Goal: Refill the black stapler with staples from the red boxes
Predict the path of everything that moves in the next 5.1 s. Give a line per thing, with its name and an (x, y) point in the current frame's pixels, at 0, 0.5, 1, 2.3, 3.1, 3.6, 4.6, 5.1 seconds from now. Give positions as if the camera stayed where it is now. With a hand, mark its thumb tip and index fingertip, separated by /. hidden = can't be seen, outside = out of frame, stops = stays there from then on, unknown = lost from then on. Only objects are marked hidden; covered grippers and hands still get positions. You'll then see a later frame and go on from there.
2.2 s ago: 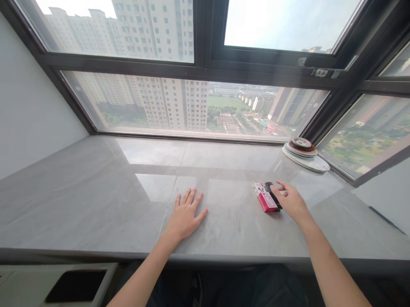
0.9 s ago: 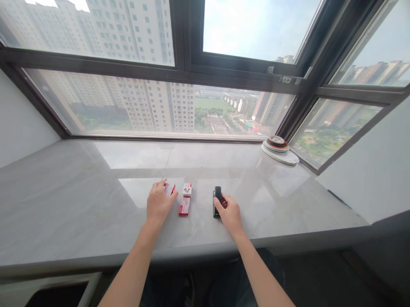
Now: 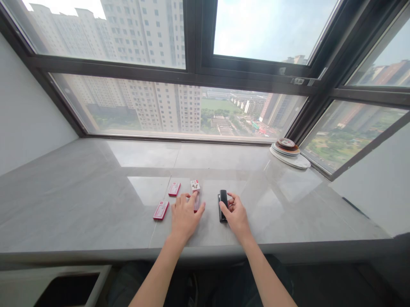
black stapler: (223, 206) (202, 204) (209, 201) (215, 200) (215, 202) (215, 202) (200, 200) (205, 199)
red staple box: (196, 205) (199, 218) (199, 218) (200, 219) (198, 218) (200, 217) (202, 216) (179, 218)
left hand: (201, 204)/(198, 195) (203, 227)/(203, 209) (197, 225)/(199, 208) (193, 225)/(196, 213) (192, 223)/(193, 211) (193, 213)/(193, 220) (204, 220)/(202, 207) (181, 220)/(179, 220)
right hand: (223, 202)/(227, 195) (202, 205)/(200, 196) (228, 187)/(221, 189) (199, 202)/(198, 205) (204, 217)/(203, 219) (209, 216)/(210, 218) (201, 203)/(203, 199) (207, 201)/(210, 198)

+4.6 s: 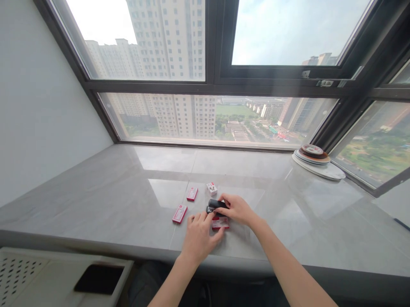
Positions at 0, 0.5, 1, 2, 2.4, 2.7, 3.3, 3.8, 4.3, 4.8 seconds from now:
black stapler: (218, 206) (223, 206) (226, 209) (204, 210) (174, 197) stops
red staple box: (192, 194) (192, 194) (193, 193) hidden hidden hidden (164, 190) stops
red staple box: (220, 223) (197, 223) (196, 210) hidden hidden hidden (165, 203) stops
small white patterned box: (212, 188) (212, 188) (212, 188) (197, 199) (169, 189) stops
left hand: (222, 228)/(219, 214) (199, 225)/(197, 225) (199, 210)/(197, 193) (196, 211)/(200, 203) (167, 198)/(171, 192) (166, 198)/(171, 191) (196, 208)/(199, 198) (218, 220)/(217, 203) stops
right hand: (219, 210)/(220, 206) (224, 208)/(227, 205) (228, 211)/(231, 209) (201, 211)/(202, 207) (171, 200)/(174, 194) (176, 197)/(183, 189) (231, 219)/(234, 203) unknown

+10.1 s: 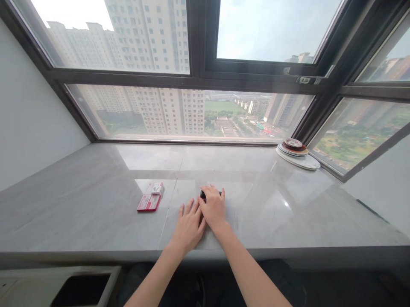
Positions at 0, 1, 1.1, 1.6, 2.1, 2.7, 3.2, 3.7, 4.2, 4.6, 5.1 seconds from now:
black stapler: (209, 195) (219, 195) (219, 195) (219, 195) (219, 195) (219, 195) (219, 195) (219, 195) (222, 200) stops
red staple box: (153, 203) (153, 203) (153, 200) (206, 215) (214, 213) (208, 213) (212, 215) (210, 218) stops
left hand: (205, 217)/(207, 202) (180, 208)/(173, 195) (168, 209)/(160, 199) (200, 220)/(205, 207) (204, 218)/(207, 204) (203, 218)/(207, 203) (202, 210)/(206, 207) (202, 203)/(201, 196) (205, 209)/(204, 203) stops
right hand: (202, 198)/(199, 189) (247, 209)/(246, 203) (238, 215)/(235, 211) (216, 210)/(214, 216) (223, 208)/(225, 209) (217, 209)/(215, 210) (215, 220)/(214, 214) (205, 218)/(203, 216) (207, 203)/(204, 202) (211, 202)/(211, 201) (232, 201)/(231, 206)

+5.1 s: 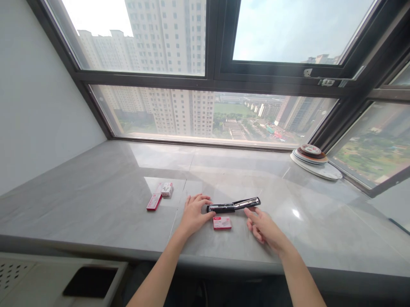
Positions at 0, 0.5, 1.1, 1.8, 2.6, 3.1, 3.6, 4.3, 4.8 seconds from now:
black stapler: (233, 206) (217, 206) (239, 209) (225, 210) stops
red staple box: (159, 189) (159, 189) (159, 189) (159, 189) (159, 189) (159, 189) (160, 191) (218, 214) (218, 214)
red staple box: (154, 202) (154, 202) (154, 202) (154, 202) (187, 215) (219, 218) (220, 221) stops
red staple box: (222, 223) (222, 223) (216, 223) (216, 216) (222, 227) stops
left hand: (214, 213)/(213, 207) (214, 213)/(214, 207) (209, 230)/(227, 218) (219, 222)/(219, 200) (187, 223)/(187, 207) (225, 234)/(225, 211) (158, 195)/(161, 184) (217, 227)/(219, 208) (174, 185)/(171, 185)
right hand: (244, 209)/(243, 213) (221, 209)/(223, 206) (239, 207)/(242, 210) (226, 212)/(228, 213) (228, 212)/(228, 213) (228, 213)/(229, 217) (229, 214)/(229, 217) (228, 213)/(229, 216) (230, 225)/(237, 210)

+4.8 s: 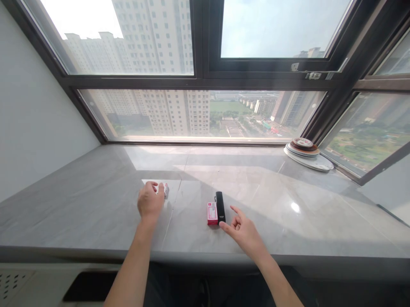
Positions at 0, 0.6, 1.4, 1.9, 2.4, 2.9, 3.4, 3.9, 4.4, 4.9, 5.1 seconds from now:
black stapler: (220, 207) (220, 208) (273, 197) stops
red staple box: (212, 211) (211, 212) (268, 201) stops
red staple box: (212, 218) (211, 220) (268, 208) stops
red staple box: (212, 223) (211, 224) (268, 212) (267, 208) stops
small white patterned box: (164, 190) (211, 198) (262, 189) stops
left hand: (167, 186)/(165, 186) (208, 194)/(209, 199) (258, 190)/(254, 188) (220, 196)/(222, 192) (205, 221)/(203, 203) unknown
right hand: (223, 220)/(231, 206) (214, 225)/(216, 211) (269, 215)/(268, 210) (271, 209)/(270, 198) (223, 219)/(224, 202) (223, 219)/(224, 202) unknown

